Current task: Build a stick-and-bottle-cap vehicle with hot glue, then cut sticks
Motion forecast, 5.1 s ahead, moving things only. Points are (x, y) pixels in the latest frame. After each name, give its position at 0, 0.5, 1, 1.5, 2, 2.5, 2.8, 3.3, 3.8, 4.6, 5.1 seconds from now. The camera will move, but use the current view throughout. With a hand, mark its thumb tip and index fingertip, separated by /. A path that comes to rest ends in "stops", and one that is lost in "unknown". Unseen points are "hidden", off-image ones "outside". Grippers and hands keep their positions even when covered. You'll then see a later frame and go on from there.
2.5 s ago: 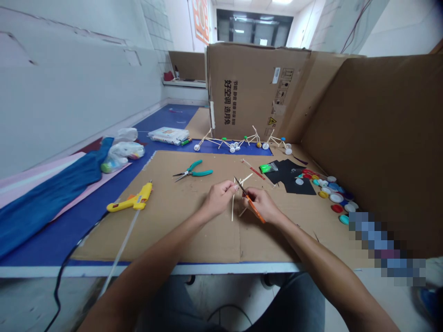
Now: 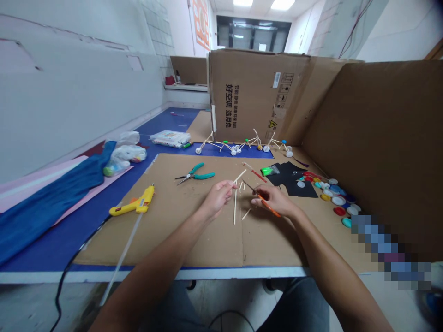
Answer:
orange-handled scissors: (262, 198) (278, 200) (284, 197) stops
wooden stick piece: (237, 178) (245, 189) (245, 196) (245, 196) (241, 192) (229, 193) (229, 193) (229, 195) (237, 195) (240, 192) (240, 192)
short wooden stick: (246, 214) (246, 214) (246, 214) (246, 214) (246, 214) (246, 214) (242, 210) (244, 183) stops
short wooden stick offcut: hidden hidden hidden hidden (249, 190) (256, 195) (259, 198) (265, 202) stops
left hand: (235, 182)/(236, 190) (237, 194)/(238, 197) (241, 200)/(240, 204) (241, 199)/(239, 205) (240, 194)/(243, 199) (234, 186)/(233, 191) (234, 187)/(232, 191) (233, 191)/(234, 191) (232, 197)/(236, 199) (238, 193)/(239, 193) (234, 194)/(235, 194)
right hand: (253, 203)/(255, 199) (274, 191)/(273, 186) (248, 199)/(245, 198) (247, 198)/(245, 199) (252, 191)/(249, 193) (250, 210)/(247, 213) (247, 210)/(245, 214) (249, 187)/(244, 186) (247, 181)/(244, 181) (250, 192)/(247, 194) (249, 191)/(247, 193)

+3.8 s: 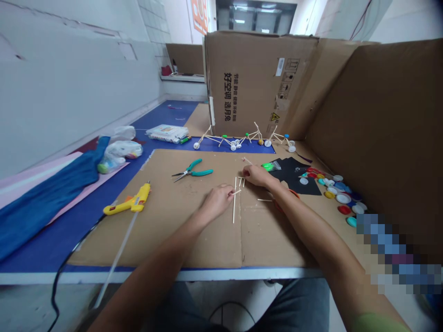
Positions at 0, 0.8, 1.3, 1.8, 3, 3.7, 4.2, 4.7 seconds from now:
long wooden stick: (235, 200) (235, 200) (235, 200) (235, 200) (235, 200) (228, 190) stops
left hand: (231, 195)/(235, 197) (237, 191)/(239, 190) (233, 191)/(234, 191) (235, 191)/(238, 188) (231, 193)/(228, 194) (228, 186)/(226, 189) (229, 188)/(230, 188) (230, 192)/(230, 185)
right hand: (247, 178)/(243, 178) (249, 189)/(247, 191) (249, 189)/(247, 190) (247, 190)/(241, 189) (244, 323)/(231, 328) unknown

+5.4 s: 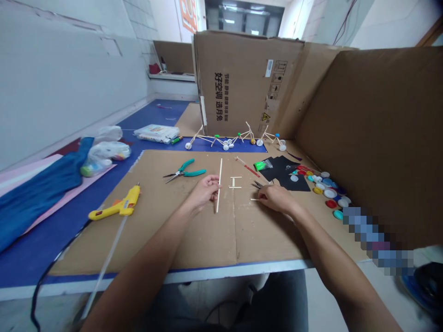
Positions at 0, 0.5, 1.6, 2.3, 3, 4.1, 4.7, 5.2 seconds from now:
orange-handled scissors: (264, 189) (264, 189) (267, 195) (261, 187) (233, 193) (242, 201) (259, 171) (247, 177)
short wooden stick offcut: (256, 200) (251, 197) (264, 180) (263, 179) (263, 179) (263, 179) hidden hidden
left hand: (224, 187)/(220, 181) (224, 187)/(220, 181) (222, 187)/(219, 185) (220, 186)/(220, 180) (219, 182)/(223, 182) (227, 187)/(227, 193) (221, 182)/(222, 184) (224, 184)/(228, 184)
right hand: (263, 199)/(261, 201) (259, 201)/(254, 200) (274, 195)/(273, 191) (266, 186)/(267, 173) (234, 194)/(238, 192) (236, 200)/(241, 200) (261, 172)/(263, 169) (250, 178)/(249, 172)

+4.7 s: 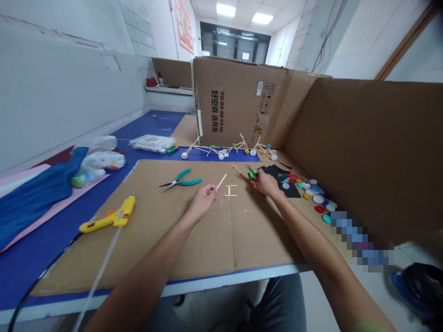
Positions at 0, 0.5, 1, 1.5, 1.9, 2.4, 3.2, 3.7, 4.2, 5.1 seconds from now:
orange-handled scissors: (254, 179) (247, 182) (245, 185) (244, 186) (247, 183) (248, 185) (241, 189) (241, 188) (243, 191) (233, 200)
long wooden stick: (213, 192) (219, 192) (223, 196) (221, 203) (222, 207) (222, 208) (220, 217) (216, 217) (222, 196) (207, 173)
short wooden stick offcut: hidden hidden (235, 184) (234, 186) (233, 187) (234, 189) (230, 194) (227, 194) (223, 194) (218, 194)
left hand: (218, 190)/(219, 192) (221, 192)/(225, 191) (227, 195)/(228, 202) (230, 197)/(230, 203) (231, 197)/(234, 200) (232, 199)/(235, 203) (232, 199)/(230, 206) (228, 197)/(228, 205) (227, 198)/(227, 201) (223, 187)/(219, 192)
right hand: (255, 179)/(257, 177) (245, 185)/(244, 180) (233, 188)/(240, 179) (230, 190)/(239, 181) (234, 186)/(242, 179) (235, 187)/(243, 180) (227, 195)/(236, 187) (227, 194)/(236, 183) (231, 198)/(236, 193) (222, 205)/(227, 196)

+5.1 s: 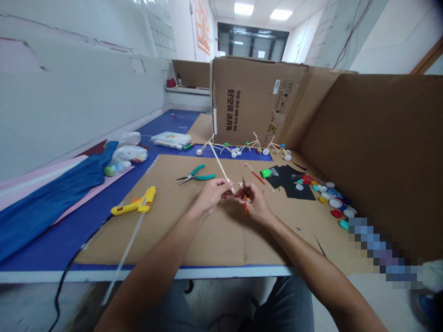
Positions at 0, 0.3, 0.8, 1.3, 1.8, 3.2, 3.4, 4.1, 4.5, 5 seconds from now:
orange-handled scissors: (245, 196) (245, 197) (258, 196) (255, 205) (255, 206) (253, 202) (253, 201) (250, 201) stops
long wooden stick: (222, 169) (227, 171) (235, 177) (243, 185) (245, 186) (244, 181) stops
short wooden stick offcut: (232, 189) (234, 192) (235, 198) (237, 207) (236, 207) (237, 204) (237, 202) (234, 201) stops
left hand: (236, 183)/(232, 188) (239, 187)/(233, 193) (241, 195)/(235, 201) (244, 205)/(239, 209) (244, 205)/(239, 209) (245, 200)/(239, 204) stops
right hand: (235, 200)/(240, 192) (236, 200)/(241, 193) (244, 201)/(246, 192) (247, 214)/(247, 208) (247, 214)/(246, 209) (247, 207)/(245, 205) (247, 206)/(246, 204) (243, 204)/(246, 204) (243, 205)/(245, 204) (243, 209)/(243, 206)

